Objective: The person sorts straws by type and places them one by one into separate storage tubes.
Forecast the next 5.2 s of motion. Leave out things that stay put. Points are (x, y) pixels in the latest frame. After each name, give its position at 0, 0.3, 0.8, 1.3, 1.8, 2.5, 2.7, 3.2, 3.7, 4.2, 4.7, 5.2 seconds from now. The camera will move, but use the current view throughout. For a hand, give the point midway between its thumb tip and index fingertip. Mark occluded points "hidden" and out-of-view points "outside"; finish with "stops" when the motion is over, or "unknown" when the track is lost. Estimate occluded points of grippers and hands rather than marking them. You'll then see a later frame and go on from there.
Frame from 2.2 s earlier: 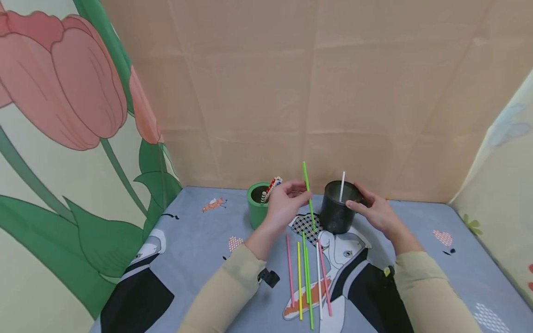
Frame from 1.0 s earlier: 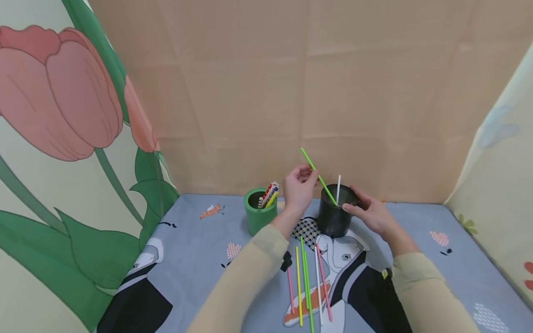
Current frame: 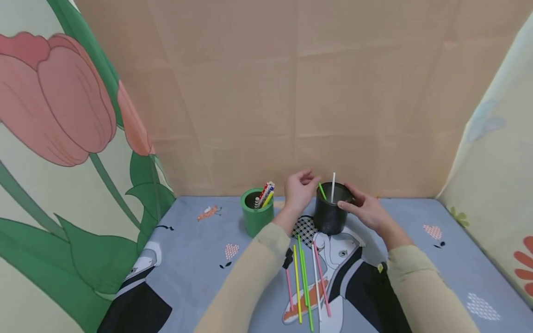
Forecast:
pink straw: (289, 282) (289, 282) (289, 282) (289, 282) (289, 282) (289, 282) (289, 282) (285, 277) (281, 274) (278, 272) (276, 270) (277, 265)
left hand: (327, 174) (324, 176) (319, 195) (300, 230) (296, 250) (296, 257) (297, 258) (299, 258) (296, 258) (296, 257) (295, 254) (294, 248)

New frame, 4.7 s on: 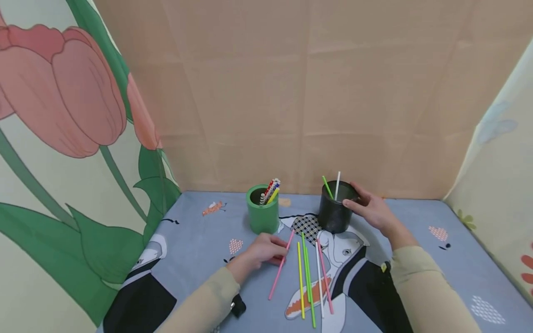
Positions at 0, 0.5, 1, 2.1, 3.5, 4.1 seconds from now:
pink straw: (281, 265) (283, 260) (287, 251) (294, 244) (304, 180) (312, 175)
left hand: (299, 251) (297, 245) (298, 234) (301, 226) (310, 172) (318, 167)

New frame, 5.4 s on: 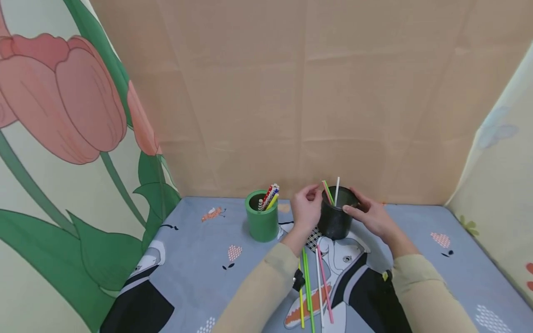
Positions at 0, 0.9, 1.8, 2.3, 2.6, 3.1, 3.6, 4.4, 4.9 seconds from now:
yellow straw: (301, 294) (301, 294) (301, 294) (301, 294) (301, 294) (301, 294) (300, 287) (297, 284) (292, 283)
left hand: (329, 188) (327, 199) (313, 219) (306, 239) (304, 251) (305, 262) (310, 266) stops

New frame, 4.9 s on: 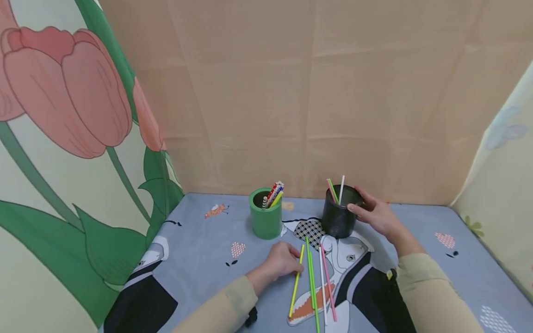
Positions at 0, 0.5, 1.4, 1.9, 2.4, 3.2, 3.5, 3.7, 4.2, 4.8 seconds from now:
yellow straw: (297, 281) (294, 281) (286, 273) (289, 267) (302, 255) (313, 237) (314, 235) (314, 235) (314, 228) (316, 193)
left hand: (311, 265) (309, 267) (303, 257) (304, 249) (312, 237) (319, 221) (319, 219) (320, 220) (319, 213) (320, 183)

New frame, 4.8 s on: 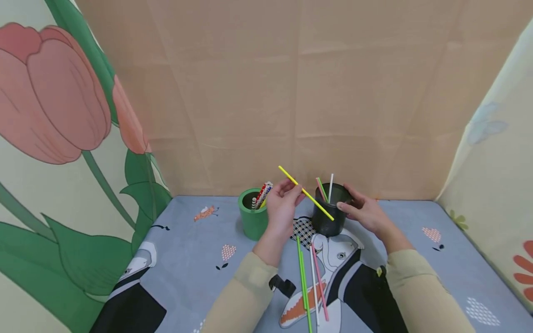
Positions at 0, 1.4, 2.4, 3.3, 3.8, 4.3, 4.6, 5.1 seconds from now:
yellow straw: (306, 192) (310, 179) (318, 194) (322, 193) stops
left hand: (310, 183) (316, 170) (324, 179) (323, 183) (317, 196) (308, 220) (308, 239) (310, 256)

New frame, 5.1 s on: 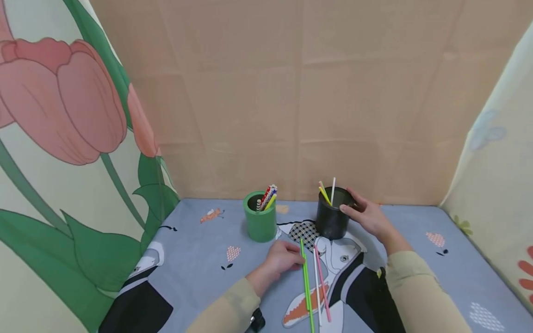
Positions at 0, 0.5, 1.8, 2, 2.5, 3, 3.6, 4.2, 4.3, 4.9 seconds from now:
green straw: (305, 274) (305, 274) (306, 275) (306, 275) (303, 275) (299, 273) (297, 271) (297, 267) stops

